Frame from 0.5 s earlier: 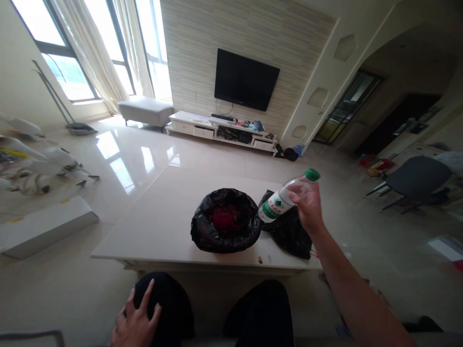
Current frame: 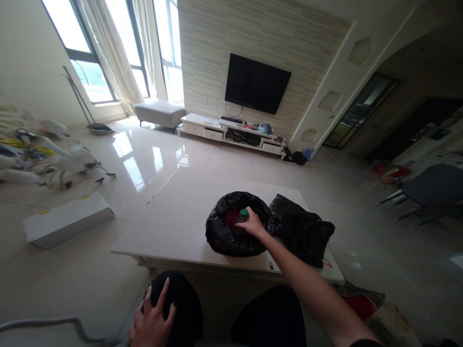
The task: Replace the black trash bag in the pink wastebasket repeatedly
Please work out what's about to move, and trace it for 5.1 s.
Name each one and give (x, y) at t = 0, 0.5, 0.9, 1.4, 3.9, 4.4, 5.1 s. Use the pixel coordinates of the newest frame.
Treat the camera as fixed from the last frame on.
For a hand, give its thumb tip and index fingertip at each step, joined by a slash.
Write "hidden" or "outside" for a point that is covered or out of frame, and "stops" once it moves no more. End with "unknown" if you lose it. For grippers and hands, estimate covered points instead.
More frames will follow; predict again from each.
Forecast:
plastic water bottle with green cap: (242, 223) (247, 233) stops
right hand: (236, 225)/(244, 217) (288, 239)/(289, 234) (275, 311)/(277, 291) (276, 306)/(277, 290) unknown

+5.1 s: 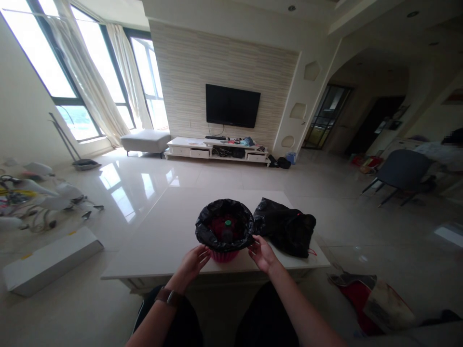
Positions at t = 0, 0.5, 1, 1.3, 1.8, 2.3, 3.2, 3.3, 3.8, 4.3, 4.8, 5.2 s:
black drawstring trash bag: (225, 225) (225, 225) (223, 223) (223, 224) (224, 225) (224, 228) (222, 221) (222, 221) (214, 223) (218, 226) (218, 229) (219, 230)
left hand: (206, 247)/(204, 246) (205, 243)/(203, 242) (197, 227)/(194, 226) (204, 231)/(200, 233) (198, 225)/(199, 229) (195, 238)/(193, 239) (197, 197)/(201, 195) (199, 198)/(202, 197) (178, 220)/(181, 217) (190, 213)/(185, 218) (193, 207)/(190, 214) (198, 209)/(194, 218)
right hand: (252, 238)/(254, 239) (244, 241)/(249, 238) (244, 219)/(247, 218) (239, 199)/(243, 199) (253, 231)/(254, 226) (249, 214)/(249, 215) (243, 206)/(247, 205) (245, 208)/(248, 206) (251, 205)/(251, 206) (251, 218)/(254, 214) (251, 216)/(254, 214) (250, 222)/(251, 220)

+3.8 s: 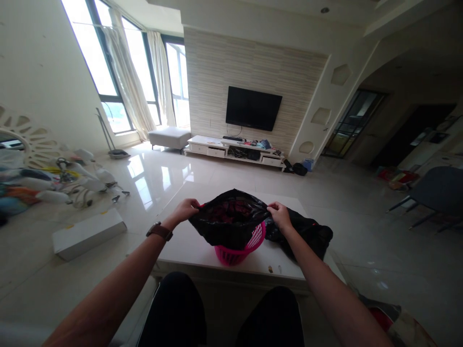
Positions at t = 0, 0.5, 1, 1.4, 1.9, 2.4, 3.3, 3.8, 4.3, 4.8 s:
black drawstring trash bag: (229, 220) (233, 223) (233, 226) (234, 228) (238, 215) (240, 209) (242, 203) (246, 205) (237, 210) (240, 205)
left hand: (199, 213)/(201, 210) (210, 207)/(205, 211) (214, 202)/(210, 208) (218, 204)/(213, 212) (214, 188)/(212, 196) (227, 166)/(227, 171) (247, 146)/(252, 139) (256, 138)/(269, 132) (255, 164)/(249, 149) (250, 174)/(243, 156)
right hand: (268, 207)/(268, 208) (267, 220)/(270, 216) (268, 218)/(270, 217) (265, 223)/(266, 222) (277, 206)/(277, 207) (266, 167)/(271, 162) (266, 149)/(271, 126) (245, 148)/(257, 123) (262, 133)/(264, 123) (264, 106)/(266, 99)

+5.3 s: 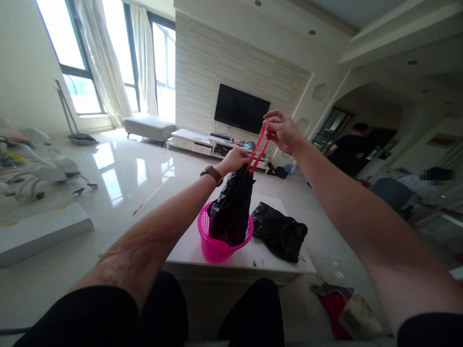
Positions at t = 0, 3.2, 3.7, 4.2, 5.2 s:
black drawstring trash bag: (232, 206) hidden hidden (321, 225) (281, 212)
black drawstring trash bag: (280, 231) (288, 221) (268, 227) (255, 232) (248, 252)
left hand: (251, 159)/(249, 163) (258, 242)/(260, 239) (228, 249)/(230, 250) (229, 265)/(236, 251) (207, 275)/(209, 278)

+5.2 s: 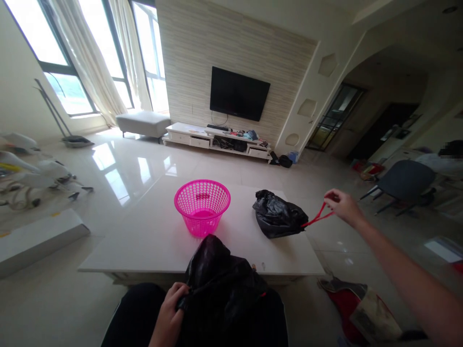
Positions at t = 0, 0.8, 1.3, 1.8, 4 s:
black drawstring trash bag: (279, 215) (267, 239) stops
black drawstring trash bag: (224, 289) (217, 301) (297, 308) (311, 312) (266, 327)
pink plastic wastebasket: (203, 207) (203, 207) (203, 209) (202, 221) (210, 234)
left hand: (187, 299)/(191, 302) (180, 314)/(194, 285) (188, 227)/(185, 212) (187, 238)/(187, 233) (242, 326)/(246, 316)
right hand: (325, 198)/(325, 198) (260, 297)/(253, 290) (348, 315)/(344, 292) (358, 298)/(350, 286) (382, 335)/(384, 328)

